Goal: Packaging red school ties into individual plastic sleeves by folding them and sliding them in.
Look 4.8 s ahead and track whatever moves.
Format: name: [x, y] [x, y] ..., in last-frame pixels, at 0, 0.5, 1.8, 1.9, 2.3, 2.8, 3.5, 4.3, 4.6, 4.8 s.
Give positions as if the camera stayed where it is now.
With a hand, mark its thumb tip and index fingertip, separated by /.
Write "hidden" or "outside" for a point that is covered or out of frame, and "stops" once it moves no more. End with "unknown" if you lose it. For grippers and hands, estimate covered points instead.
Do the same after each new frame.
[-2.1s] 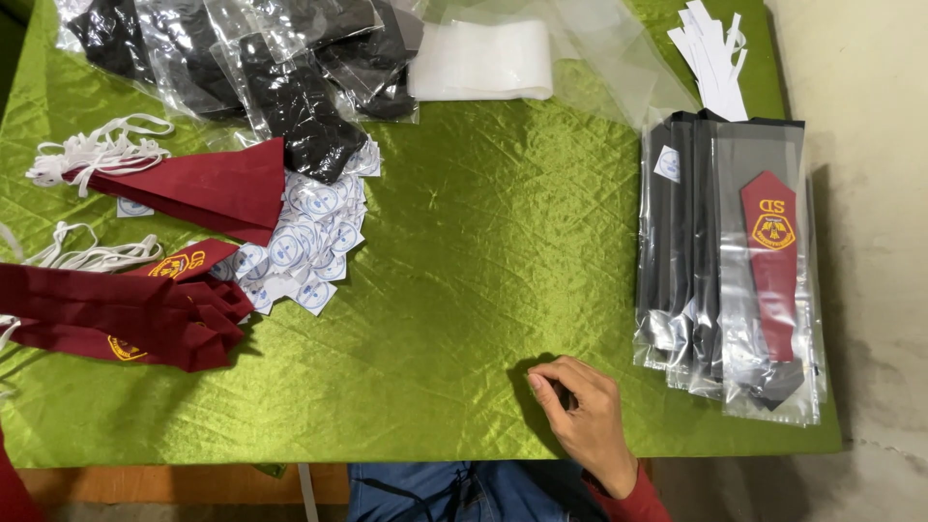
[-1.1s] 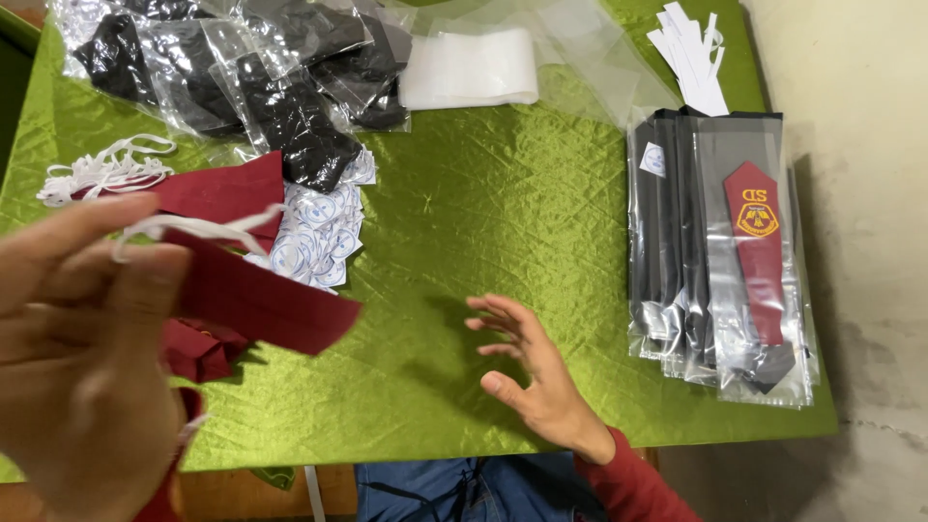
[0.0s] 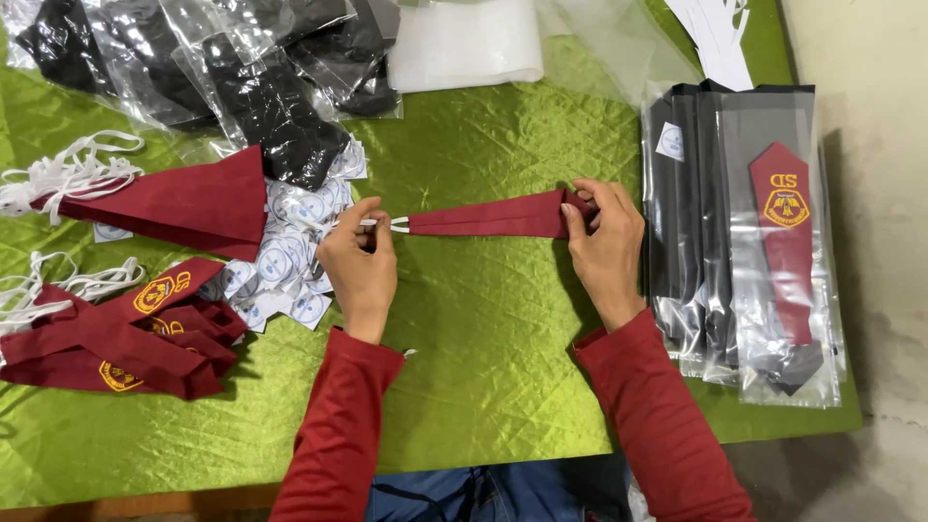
red school tie with white elastic loop: [496, 218] [490, 218] [492, 228] [491, 228] [495, 224] [495, 225] [491, 216] [502, 257] [499, 251] [493, 247]
left hand: [380, 224]/[379, 203] [371, 222]/[376, 209] [377, 212]/[296, 175] [378, 220]/[300, 176] [337, 222]/[310, 179] [338, 215]/[309, 176] [281, 184]/[279, 157] [451, 85]/[461, 73] [445, 88]/[448, 65] [442, 90]/[441, 62]
right hand: [567, 203]/[575, 184] [563, 211]/[562, 212] [582, 224]/[574, 221] [588, 226]/[573, 225] [593, 229]/[576, 231] [582, 230]/[575, 223] [543, 233]/[551, 257] [543, 343]/[558, 370] [530, 346]/[530, 332] [523, 348]/[521, 329]

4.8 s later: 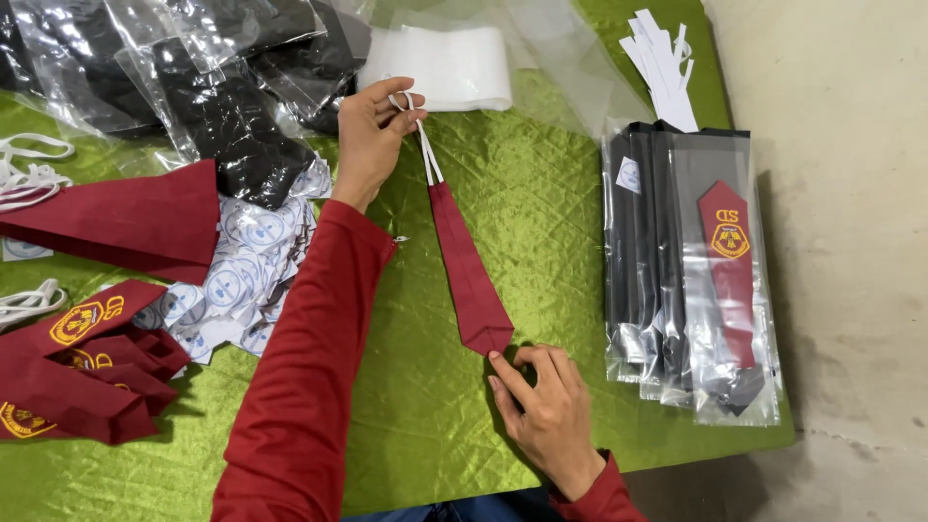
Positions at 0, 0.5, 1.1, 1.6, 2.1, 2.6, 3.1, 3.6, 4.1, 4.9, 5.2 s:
red school tie with white elastic loop: [465, 270] [465, 272] [462, 267] [466, 249] [466, 252] [461, 264] [461, 266] [465, 284] [464, 285] [463, 259] [477, 228]
left hand: [416, 111]/[416, 84] [413, 113]/[417, 87] [402, 95]/[405, 72] [404, 101]/[405, 78] [412, 94]/[417, 97] [415, 94]/[412, 114] [412, 92]/[411, 108] [373, 46]/[384, 27] [395, 119]/[370, 63] [396, 64]/[376, 16] [440, 177]/[451, 146]
right hand: [495, 373]/[494, 353] [494, 373]/[495, 357] [495, 354]/[500, 356] [520, 341]/[518, 342] [491, 352]/[500, 330] [489, 355]/[495, 345] [489, 358]/[496, 347] [506, 373]/[502, 382] [516, 368]/[519, 365] [501, 339]/[517, 329] [540, 264]/[543, 261]

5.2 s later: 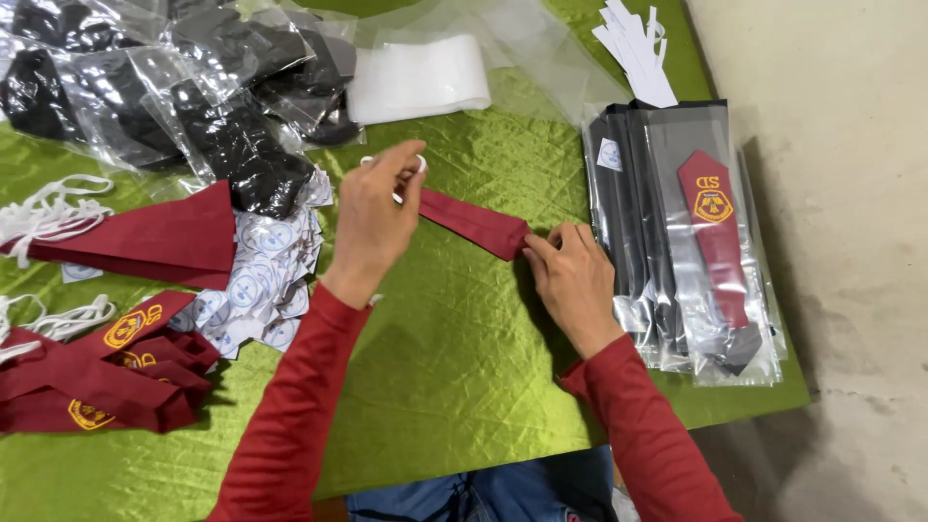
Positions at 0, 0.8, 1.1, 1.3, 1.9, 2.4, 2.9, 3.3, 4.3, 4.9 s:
red school tie with white elastic loop: [461, 218] [458, 211] [457, 214] [456, 215] [447, 214] [439, 210] [443, 211] [453, 215] [450, 213] [459, 218]
left hand: [420, 174]/[425, 144] [469, 233]/[488, 219] [462, 241]/[479, 229] [416, 201]/[424, 189] [384, 186]/[380, 180] [386, 187]/[373, 183] [387, 185]/[377, 183] [408, 198]/[409, 194] [372, 189]/[393, 178] [378, 187]/[392, 183]
right hand: [526, 247]/[530, 244] [530, 243]/[526, 237] [529, 243]/[526, 236] [528, 244]/[527, 237] [479, 260]/[491, 243] [463, 230]/[472, 233] [475, 224]/[482, 228] [442, 247]/[449, 205] [464, 273]/[478, 223] [394, 256]/[409, 201]

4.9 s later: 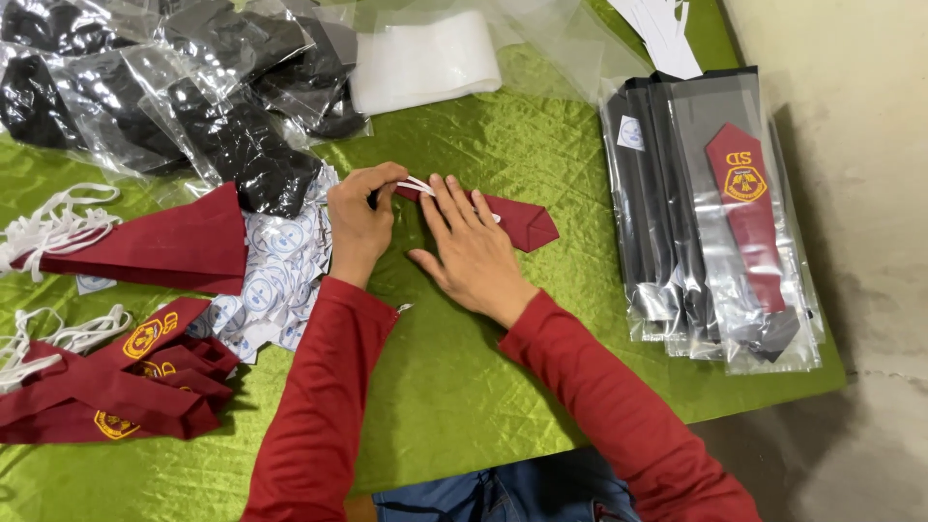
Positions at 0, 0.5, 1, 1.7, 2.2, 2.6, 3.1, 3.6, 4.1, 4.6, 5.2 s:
right hand: [410, 253]/[424, 195] [510, 275]/[516, 223] [447, 269]/[464, 203] [519, 268]/[538, 217] [537, 264]/[563, 215] [395, 232]/[412, 176] [515, 266]/[533, 218] [518, 264]/[523, 217] [511, 250]/[508, 213] [481, 261]/[481, 228] [526, 257]/[520, 228]

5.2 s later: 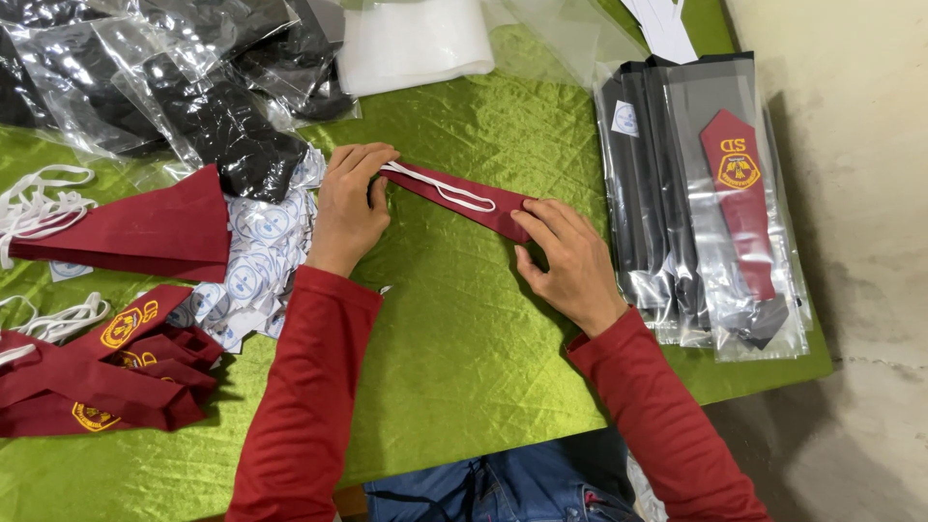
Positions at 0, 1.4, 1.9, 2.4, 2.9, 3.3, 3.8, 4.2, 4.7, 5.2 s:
red school tie with white elastic loop: [465, 199] [464, 191] [470, 197] [466, 185] [458, 174] [451, 172] [459, 176] [449, 210] [461, 218] [467, 219]
left hand: [381, 176]/[397, 157] [385, 190]/[391, 159] [385, 173]/[394, 174] [380, 163]/[388, 162] [376, 160]/[380, 161] [396, 170]/[381, 172] [422, 178]/[423, 179] [452, 182]/[424, 118] [447, 177]/[455, 138] [453, 177]/[472, 160]
right hand: [519, 246]/[513, 217] [541, 220]/[543, 226] [529, 235]/[532, 206] [537, 202]/[545, 183] [533, 163]/[543, 161] [522, 168]/[535, 165] [476, 191]/[471, 153] [437, 197]/[420, 190] [470, 154]/[460, 155] [454, 145]/[453, 150]

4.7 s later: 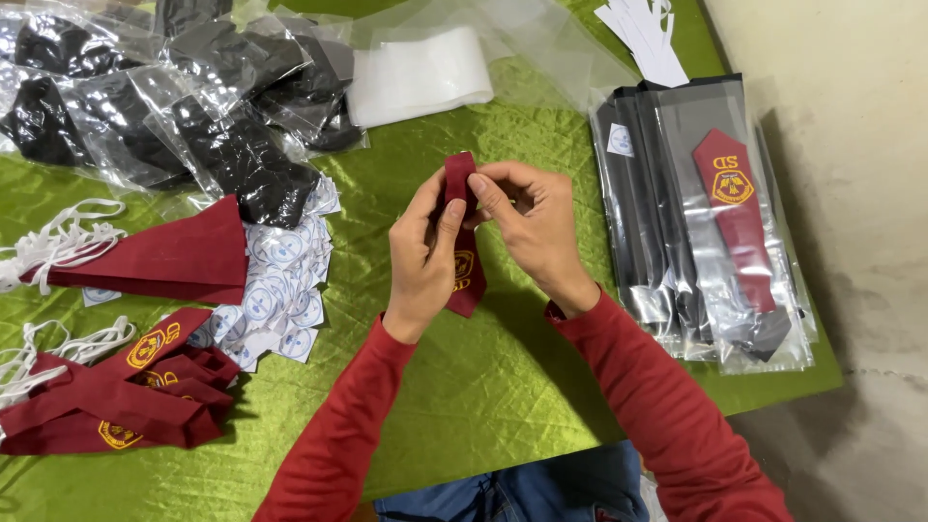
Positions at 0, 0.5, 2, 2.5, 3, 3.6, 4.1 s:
left hand: [449, 199]/[456, 163] [455, 199]/[472, 183] [424, 254]/[426, 259] [453, 233]/[450, 208] [460, 235]/[463, 213] [427, 232]/[440, 206] [426, 223]/[436, 198]
right hand: [470, 177]/[461, 178] [455, 169]/[455, 174] [483, 163]/[481, 173] [494, 194]/[485, 192] [484, 205]/[481, 201] [486, 206]/[484, 206] [496, 183]/[494, 178]

